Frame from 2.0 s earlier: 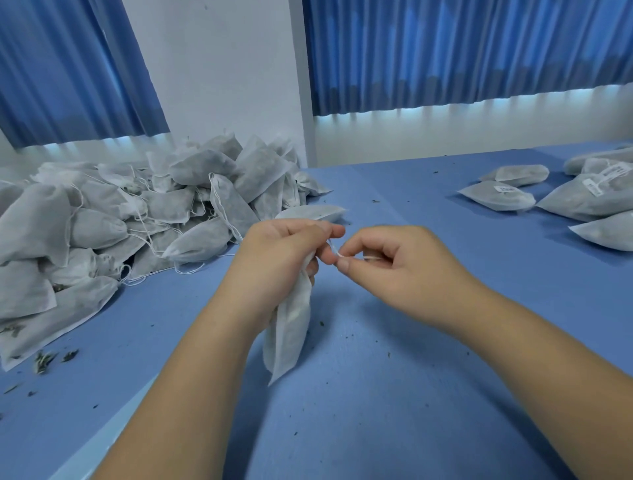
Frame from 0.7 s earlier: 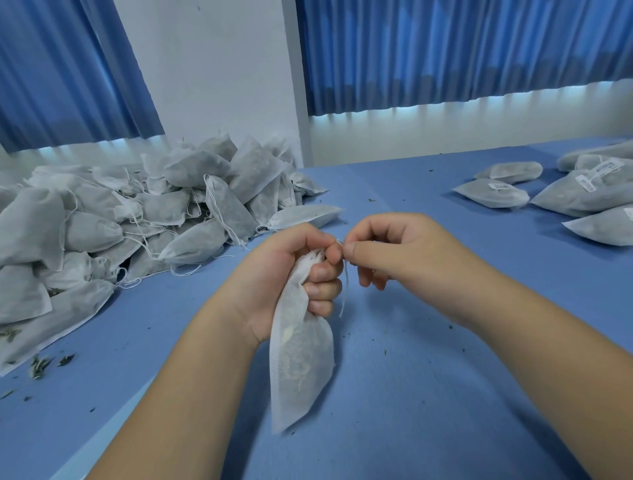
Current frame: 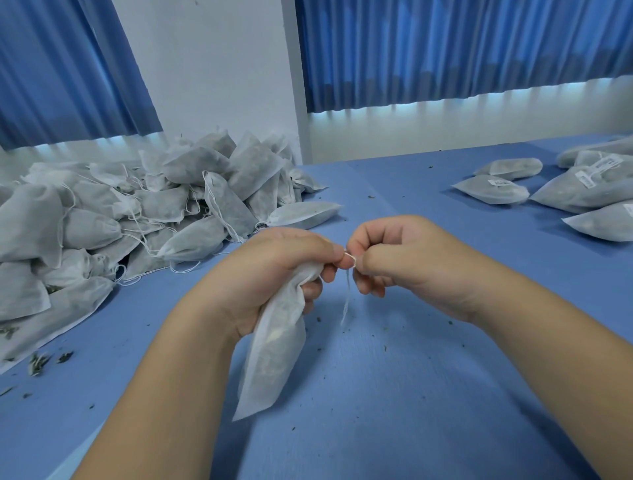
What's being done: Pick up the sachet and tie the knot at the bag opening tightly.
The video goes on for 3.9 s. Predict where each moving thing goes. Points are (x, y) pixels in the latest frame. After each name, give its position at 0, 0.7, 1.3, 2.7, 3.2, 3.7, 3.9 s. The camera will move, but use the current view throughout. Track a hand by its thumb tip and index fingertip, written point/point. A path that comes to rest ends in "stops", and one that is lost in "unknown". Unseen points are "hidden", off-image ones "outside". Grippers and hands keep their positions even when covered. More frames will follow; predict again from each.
white mesh drawstring sachet: (274, 341) (280, 334) (285, 330) (287, 335) (290, 334) (281, 336) (289, 340)
left hand: (345, 260)/(350, 273) (341, 249)/(337, 261) (338, 243)/(338, 257) (338, 237)/(341, 255) (343, 239)/(343, 259) (344, 244)/(347, 258) (354, 256)/(357, 273)
right hand: (357, 268)/(353, 276) (340, 253)/(350, 238) (343, 260)/(341, 269) (338, 245)/(342, 257) (344, 248)/(344, 261) (373, 230)/(383, 235) (360, 224)/(372, 224)

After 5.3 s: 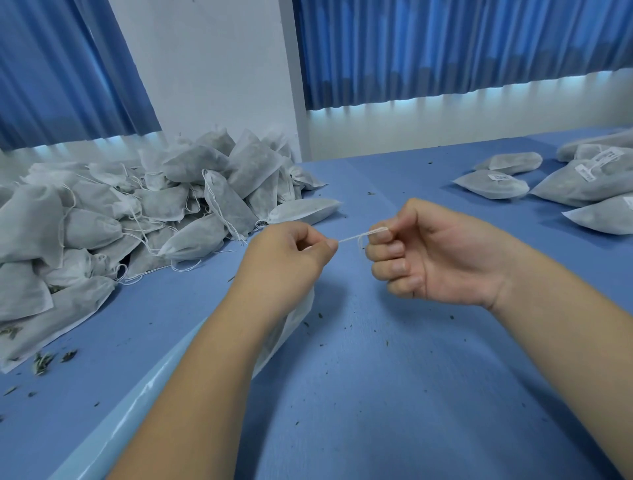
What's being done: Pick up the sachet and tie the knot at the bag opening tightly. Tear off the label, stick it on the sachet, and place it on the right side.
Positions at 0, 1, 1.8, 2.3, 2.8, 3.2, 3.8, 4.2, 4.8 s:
white mesh drawstring sachet: (289, 325) (338, 270) (331, 278) (358, 282) (340, 265) (341, 268) (341, 274) (342, 274) (266, 267)
left hand: (331, 238)/(328, 254) (336, 234)/(334, 246) (335, 252)/(351, 259) (387, 253)/(382, 247) (334, 243)/(343, 252) (341, 233)/(356, 243) (347, 232)/(356, 244) (340, 227)/(352, 234) (265, 227)/(269, 240)
right hand: (385, 237)/(393, 240) (353, 257)/(359, 263) (357, 225)/(353, 183) (365, 217)/(399, 248) (365, 221)/(363, 240) (350, 248)/(350, 257) (343, 237)/(351, 227) (350, 235)/(348, 244) (350, 253)/(337, 241)

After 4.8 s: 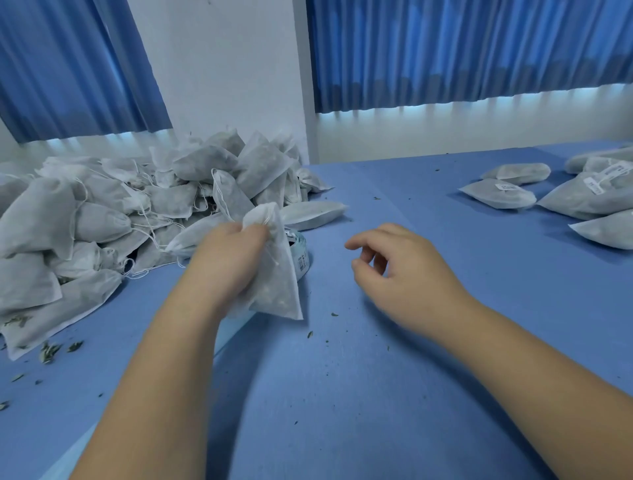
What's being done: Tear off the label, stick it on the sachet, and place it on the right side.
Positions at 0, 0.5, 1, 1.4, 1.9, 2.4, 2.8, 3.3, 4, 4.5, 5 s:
white mesh drawstring sachet: (271, 267) (244, 290) (235, 292) (237, 297) (227, 299) (241, 270) (307, 301) (319, 306) (321, 304) (312, 304) (306, 292)
white barcode label: (303, 262) (303, 262) (295, 272) (288, 279) (281, 287) (294, 221) (322, 214) (330, 220) (336, 219) (322, 244) (311, 245)
left hand: (271, 227)/(275, 241) (248, 259)/(251, 271) (250, 259)/(252, 272) (250, 259)/(251, 272) (239, 260)/(239, 273) (253, 233)/(257, 237) (327, 260)/(336, 259) (329, 288)/(338, 277) (340, 283)/(349, 274) (329, 268)/(345, 264) (317, 226)/(348, 237)
right hand: (355, 257)/(342, 244) (281, 278)/(262, 243) (277, 283)/(272, 276) (278, 280)/(280, 283) (297, 285)/(287, 273) (313, 235)/(301, 223) (336, 230)/(322, 225) (344, 237)/(325, 234) (351, 232)/(338, 227) (350, 246)/(329, 244) (353, 255)/(313, 242)

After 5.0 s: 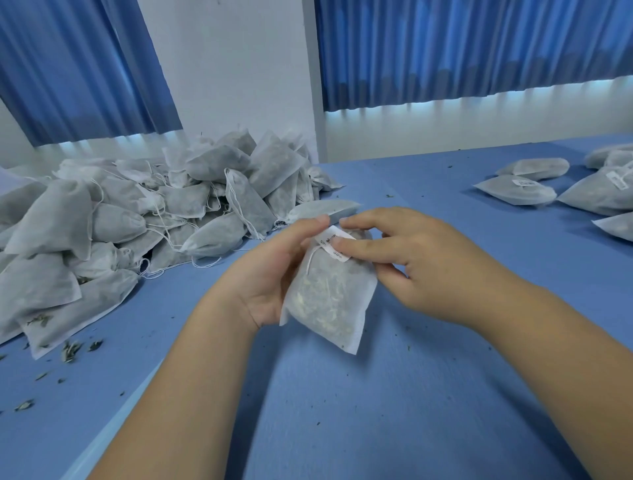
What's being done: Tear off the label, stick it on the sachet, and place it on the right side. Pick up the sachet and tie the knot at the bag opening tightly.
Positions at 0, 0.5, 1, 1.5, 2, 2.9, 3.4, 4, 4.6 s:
white mesh drawstring sachet: (331, 291) (351, 291) (366, 274) (468, 175) (544, 216) stops
white barcode label: (334, 243) (358, 248) (354, 235) (486, 153) (585, 225) stops
white mesh drawstring sachet: (214, 237) (214, 237) (214, 237) (214, 237) (214, 237) (218, 234) (255, 178) (338, 220) (314, 267)
left hand: (337, 224)/(367, 235) (357, 224)/(364, 255) (363, 241)/(366, 246) (331, 221)/(339, 228) (332, 228)/(339, 229) (212, 253)/(192, 248) (218, 164)/(209, 197) (301, 187)/(304, 214) (323, 214)/(333, 213)
right hand: (372, 253)/(331, 240) (338, 259)/(347, 240) (358, 227)/(347, 255) (458, 170)/(447, 170) (410, 222)/(405, 227) (348, 244)/(344, 248) (343, 242)/(340, 248) (332, 239)/(332, 208) (336, 218)/(324, 216)

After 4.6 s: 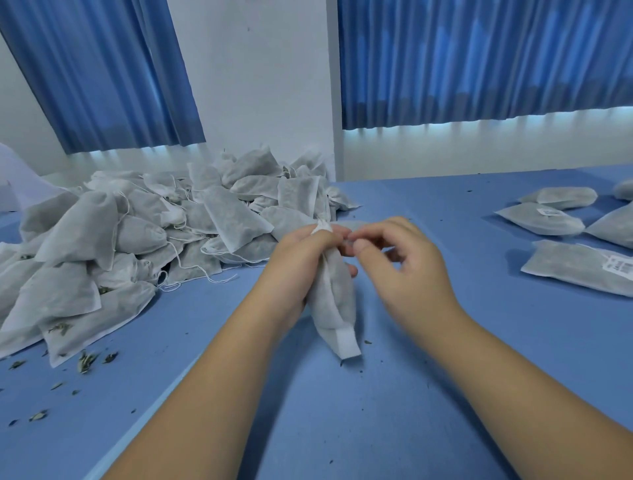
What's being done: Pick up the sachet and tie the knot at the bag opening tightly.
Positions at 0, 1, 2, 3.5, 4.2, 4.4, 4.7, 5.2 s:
white mesh drawstring sachet: (333, 294) (308, 342) (312, 339) (314, 347) (317, 349) (324, 354) (322, 361) (301, 365)
left hand: (343, 239)/(353, 237) (369, 284)/(378, 298) (369, 269)/(369, 293) (384, 260)/(386, 277) (362, 252)/(358, 267) (378, 268)/(373, 287) (385, 278)/(384, 299) (381, 284)/(376, 309)
right hand: (358, 245)/(346, 242) (369, 267)/(375, 276) (365, 255)/(369, 266) (385, 253)/(389, 260) (389, 223)/(387, 225) (379, 264)/(381, 272) (385, 296)/(384, 298) (382, 295)/(383, 296)

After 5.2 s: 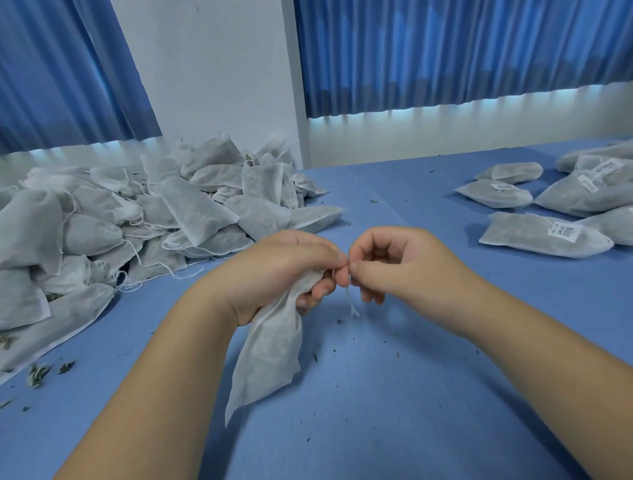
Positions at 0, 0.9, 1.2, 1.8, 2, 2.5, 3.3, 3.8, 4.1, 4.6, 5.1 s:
white mesh drawstring sachet: (269, 348) (275, 346) (278, 342) (295, 332) (294, 332) (297, 330) (297, 329) (298, 328) (296, 336) (306, 336) (297, 334)
left hand: (346, 262)/(343, 287) (352, 268)/(353, 288) (362, 269)/(357, 276) (357, 250)/(348, 261) (360, 249)/(351, 264) (357, 241)/(350, 264) (363, 245)/(347, 267) (358, 241)/(351, 261) (362, 249)/(351, 278) (352, 243)/(353, 264) (353, 245)/(350, 262)
right hand: (349, 273)/(349, 274) (358, 278)/(357, 279) (366, 276)/(363, 279) (346, 258)/(366, 247) (350, 256)/(363, 247) (356, 252)/(348, 254) (361, 260)/(354, 265) (355, 254)/(357, 270) (354, 257)/(357, 271) (355, 253)/(355, 259) (374, 243)/(376, 254)

